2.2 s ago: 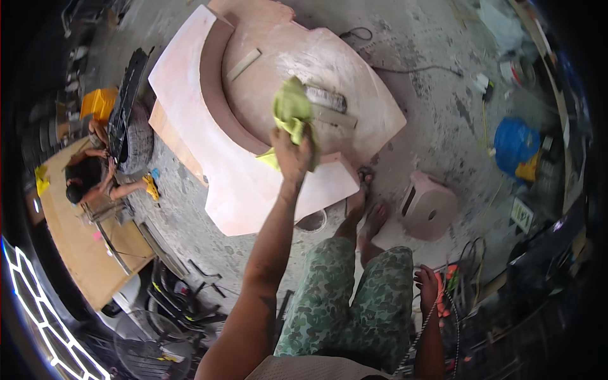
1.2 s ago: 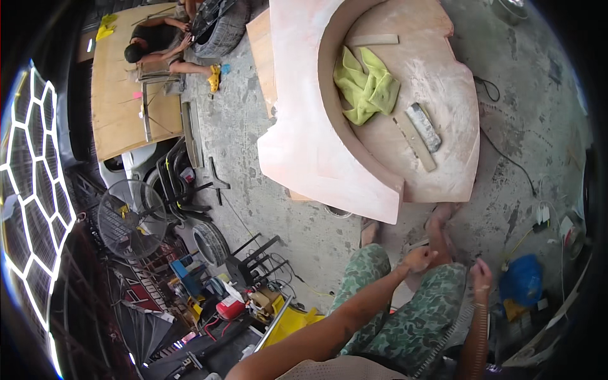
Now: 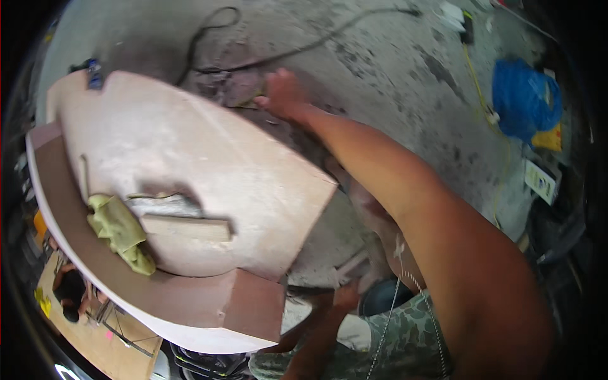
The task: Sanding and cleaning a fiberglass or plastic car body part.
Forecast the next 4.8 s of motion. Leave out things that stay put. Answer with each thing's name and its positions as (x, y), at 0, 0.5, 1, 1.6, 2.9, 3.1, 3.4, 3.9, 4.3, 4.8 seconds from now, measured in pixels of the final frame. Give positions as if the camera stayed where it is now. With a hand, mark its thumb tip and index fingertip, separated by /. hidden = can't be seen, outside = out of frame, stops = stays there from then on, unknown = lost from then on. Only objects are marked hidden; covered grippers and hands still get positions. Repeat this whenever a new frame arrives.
dusty pink plastic stool: (354, 270) (370, 263) (363, 269) (378, 260) (356, 274) stops
stained putty spreader with green edge: hidden hidden hidden (395, 71) (319, 268) (306, 274) (316, 272) (308, 269) (312, 279) (304, 289)
stained putty spreader with green edge: hidden hidden hidden (365, 49) (321, 212) (336, 236) (347, 280) (338, 282) (334, 300) (336, 305)
left hand: (370, 293)/(364, 278) (381, 279)/(369, 263) (380, 281)/(371, 261) (378, 256)/(373, 228) (305, 272)/(311, 272) (301, 283)/(303, 278) (314, 288)/(311, 276) (295, 283)/(301, 277) (315, 291)/(302, 258) (312, 298)/(296, 273)
right hand: (269, 102)/(281, 83) (224, 71)/(235, 59) (254, 67)/(258, 70) (377, 42)/(382, 35) (324, 208)/(326, 196) (333, 233)/(329, 216) (339, 268)/(338, 262) (325, 271)/(334, 265) (331, 299)/(323, 294) (335, 308)/(318, 297)

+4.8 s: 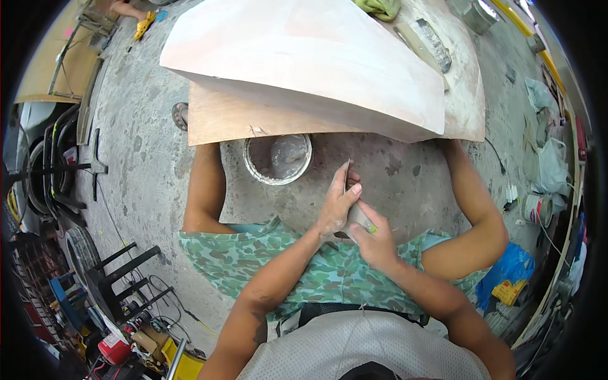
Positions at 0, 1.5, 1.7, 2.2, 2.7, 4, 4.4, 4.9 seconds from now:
stained putty spreader with green edge: (347, 179) (345, 185) (344, 180) (340, 180) (352, 209) (384, 193) (381, 195) (392, 185)
stained putty spreader with green edge: (359, 221) (386, 183) (381, 181) (380, 179) (374, 177) (354, 168) (345, 192) (349, 187)
left hand: (359, 187)/(352, 163) (336, 165)/(343, 168) (337, 163)/(342, 164) (327, 163)/(332, 161) (355, 189)/(358, 190) (346, 175)/(340, 159) (347, 194)/(360, 179) (343, 169)/(365, 161)
right hand: (353, 224)/(351, 197) (384, 181)/(391, 176) (383, 194)/(381, 181) (382, 190)/(381, 167) (377, 178)/(375, 168) (394, 177)/(394, 170) (382, 186)/(388, 172) (394, 179)/(408, 162)

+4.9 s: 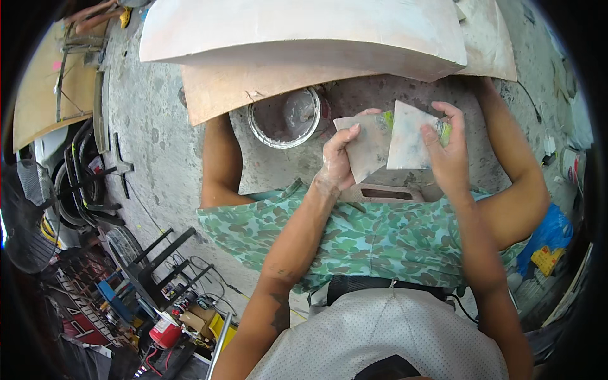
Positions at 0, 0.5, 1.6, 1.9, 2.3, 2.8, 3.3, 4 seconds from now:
stained putty spreader with green edge: (415, 138) (393, 164) (382, 164) (382, 165) (378, 169) (379, 172) (405, 143) (398, 135)
stained putty spreader with green edge: (366, 144) (361, 148) (356, 145) (355, 144) (355, 147) (354, 143) (358, 148) (360, 156)
left hand: (354, 125)/(381, 113) (378, 144)/(391, 144) (384, 148)/(394, 146) (388, 153)/(392, 148) (388, 157)/(396, 152) (390, 148)/(397, 155) (316, 108)/(382, 115) (324, 115)/(345, 113)
right hand: (416, 131)/(431, 109) (396, 156)/(400, 135) (383, 151)/(383, 135) (385, 151)/(382, 135) (383, 154)/(380, 136) (383, 160)/(380, 136) (408, 153)/(414, 122) (416, 154)/(393, 138)

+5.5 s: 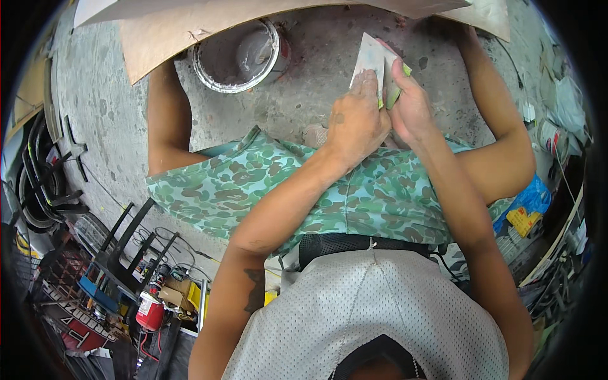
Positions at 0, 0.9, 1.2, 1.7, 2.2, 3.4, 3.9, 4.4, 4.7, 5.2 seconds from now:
stained putty spreader with green edge: (391, 74) (383, 84) (361, 95) (356, 79) (356, 104) (384, 76) (400, 73) (395, 110) (386, 129) (158, 91)
stained putty spreader with green edge: (369, 65) (329, 56) (338, 54) (350, 62) (328, 66) (356, 70) (335, 71) (362, 96) (353, 119) (155, 117)
left hand: (383, 94)/(375, 74) (329, 55)/(335, 37) (322, 45)/(351, 45) (331, 55)/(367, 66) (324, 52)/(344, 47) (353, 87)/(350, 50) (318, 60)/(332, 60) (352, 73)/(361, 82) (354, 95)/(354, 106) (134, 123)/(145, 102)
right hand: (395, 60)/(373, 47) (403, 75)/(386, 57) (366, 109)/(362, 73) (354, 97)/(349, 60) (361, 120)/(348, 75) (390, 63)/(373, 52) (416, 59)/(410, 64) (411, 55)/(406, 46) (396, 62)/(389, 56) (289, 77)/(267, 61)

